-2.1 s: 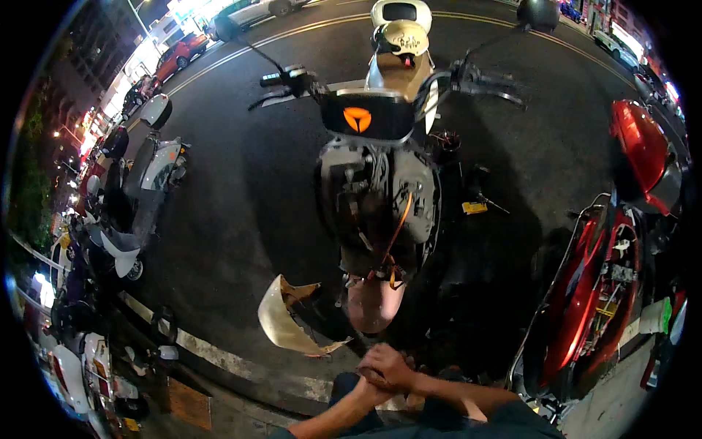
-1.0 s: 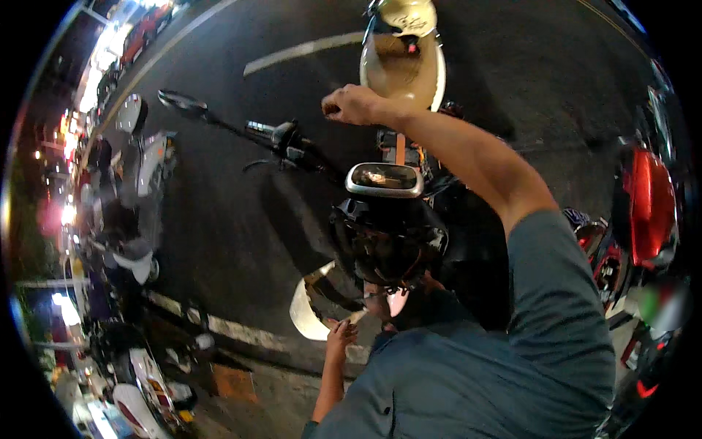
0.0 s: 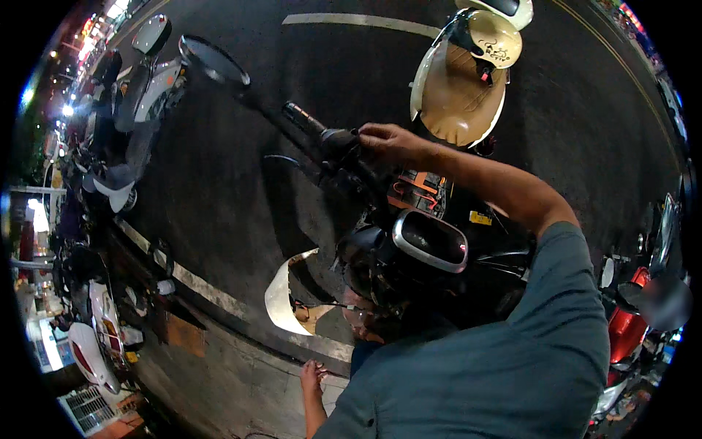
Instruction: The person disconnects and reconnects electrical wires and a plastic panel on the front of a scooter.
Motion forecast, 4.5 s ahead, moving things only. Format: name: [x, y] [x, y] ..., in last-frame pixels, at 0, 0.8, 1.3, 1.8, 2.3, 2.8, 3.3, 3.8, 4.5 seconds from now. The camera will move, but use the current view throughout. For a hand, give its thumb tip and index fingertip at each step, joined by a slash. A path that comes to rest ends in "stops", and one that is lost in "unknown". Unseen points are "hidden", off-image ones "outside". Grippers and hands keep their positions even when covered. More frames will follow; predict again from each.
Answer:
left hand: [311, 361]/[315, 359] [322, 369]/[324, 369] [320, 360]/[321, 359] [351, 383]/[353, 382] [350, 368]/[352, 366] [336, 358]/[338, 355] [347, 389]/[351, 387] [328, 377]/[331, 375] [321, 331]/[322, 329]
right hand: [360, 136]/[353, 144] [351, 133]/[336, 136] [350, 178]/[349, 175] [385, 223]/[377, 218] [369, 180]/[363, 173] [345, 118]/[348, 104] [385, 91]/[380, 76] [464, 176]/[457, 161] [537, 254]/[544, 224]

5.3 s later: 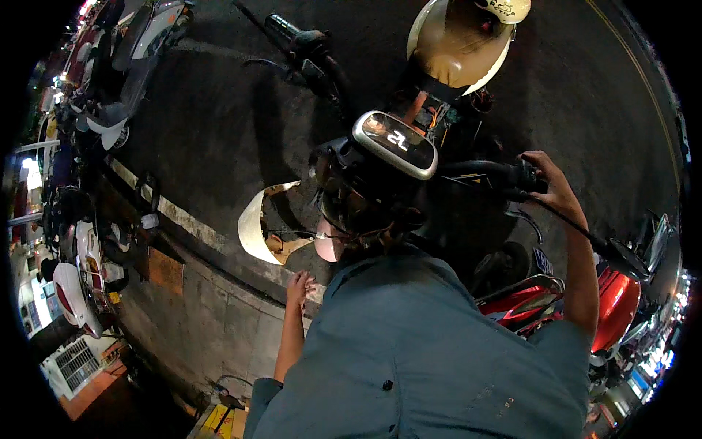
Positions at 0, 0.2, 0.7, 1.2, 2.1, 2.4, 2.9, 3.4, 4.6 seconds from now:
left hand: [304, 272]/[307, 271] [305, 270]/[307, 269] [296, 280]/[299, 280] [298, 271]/[299, 273] [299, 277]/[302, 278] [300, 278]/[303, 277] [304, 279]/[306, 278] [314, 292]/[317, 291] [310, 329]/[315, 327]
right hand: [523, 197]/[523, 157] [522, 196]/[521, 157] [519, 198]/[521, 149] [519, 197]/[523, 149] [520, 198]/[523, 156] [523, 198]/[524, 156] [518, 192]/[526, 150] [537, 177]/[538, 145] [571, 115]/[566, 103]

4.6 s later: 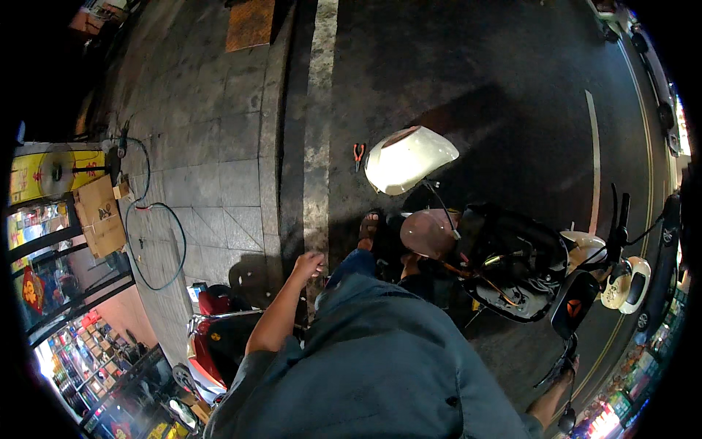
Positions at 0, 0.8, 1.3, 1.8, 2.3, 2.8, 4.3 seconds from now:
left hand: [322, 256]/[323, 258] [317, 246]/[315, 253] [336, 201]/[334, 203] [373, 211]/[367, 210] [386, 219]/[381, 219] [378, 237]/[372, 234] [292, 227]/[290, 224]
right hand: [579, 354]/[580, 348] [572, 350]/[573, 347] [571, 348]/[570, 343] [572, 349]/[570, 344] [572, 349]/[571, 344] [573, 350]/[572, 345] [550, 357]/[554, 357]

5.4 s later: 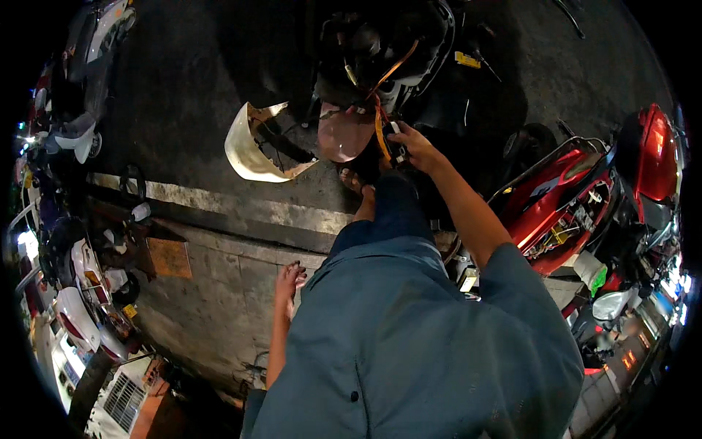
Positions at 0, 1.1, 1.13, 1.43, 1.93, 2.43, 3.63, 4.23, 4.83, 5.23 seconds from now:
small electrical module with orange wire harness: [392, 134] [392, 134] [393, 134] [389, 126] [400, 114] [371, 108] [361, 113] [365, 118] stops
left hand: [295, 264]/[297, 261] [380, 132]/[386, 125] [381, 132]/[386, 125] [380, 129]/[387, 129] [389, 127]/[392, 125] [388, 132]/[391, 131] [349, 112]/[360, 105] [364, 119]/[376, 114] [358, 123]/[371, 117] [359, 122]/[369, 116]
right hand: [388, 135]/[383, 125] [399, 133]/[400, 138] [400, 132]/[403, 134] [392, 137]/[397, 121] [406, 121]/[404, 123] [387, 105]/[376, 109] [386, 135]/[391, 133] [395, 142]/[395, 143] [391, 144]/[393, 147] [392, 140]/[394, 141]

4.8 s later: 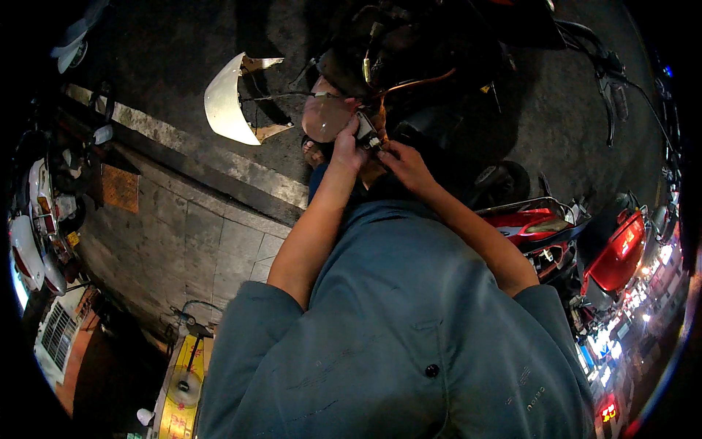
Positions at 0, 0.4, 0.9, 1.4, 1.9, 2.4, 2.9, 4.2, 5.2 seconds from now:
small electrical module with orange wire harness: [370, 131] [370, 130] [372, 129] [377, 134] [381, 142] [362, 116] [362, 116] hidden hidden
left hand: [352, 115]/[368, 112] [353, 113]/[366, 111] [360, 113]/[370, 112] [373, 131]/[372, 122] [330, 195]/[325, 188] [274, 231]/[278, 220] [198, 238]/[201, 227] [109, 16]/[113, 14] unknown
right hand: [381, 153]/[380, 155] [383, 149]/[383, 150] [385, 150]/[389, 147] [389, 159]/[398, 142] [406, 152]/[416, 135] [368, 197]/[375, 193] [214, 179]/[233, 188] [157, 74]/[168, 90] outside

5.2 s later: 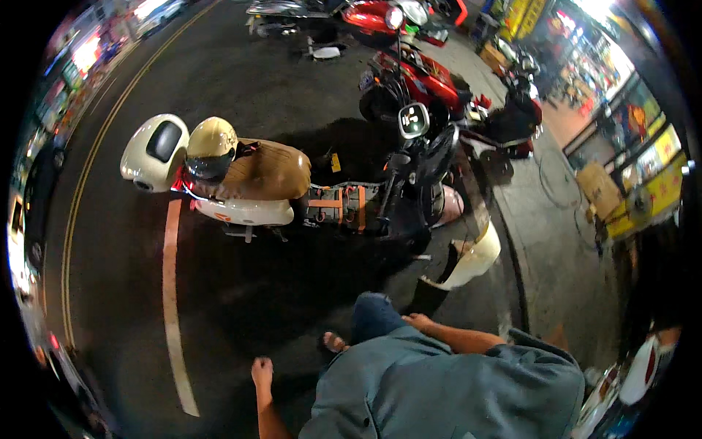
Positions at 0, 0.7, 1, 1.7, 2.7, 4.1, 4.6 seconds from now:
left hand: [267, 360]/[266, 362] [316, 144]/[318, 143] [376, 90]/[384, 72] [379, 93]/[397, 78] stops
right hand: [400, 317]/[407, 319] [424, 229]/[421, 231] [440, 237]/[443, 241] [388, 188]/[421, 197] [389, 175]/[423, 191] [389, 178]/[420, 188] [388, 172]/[420, 188]

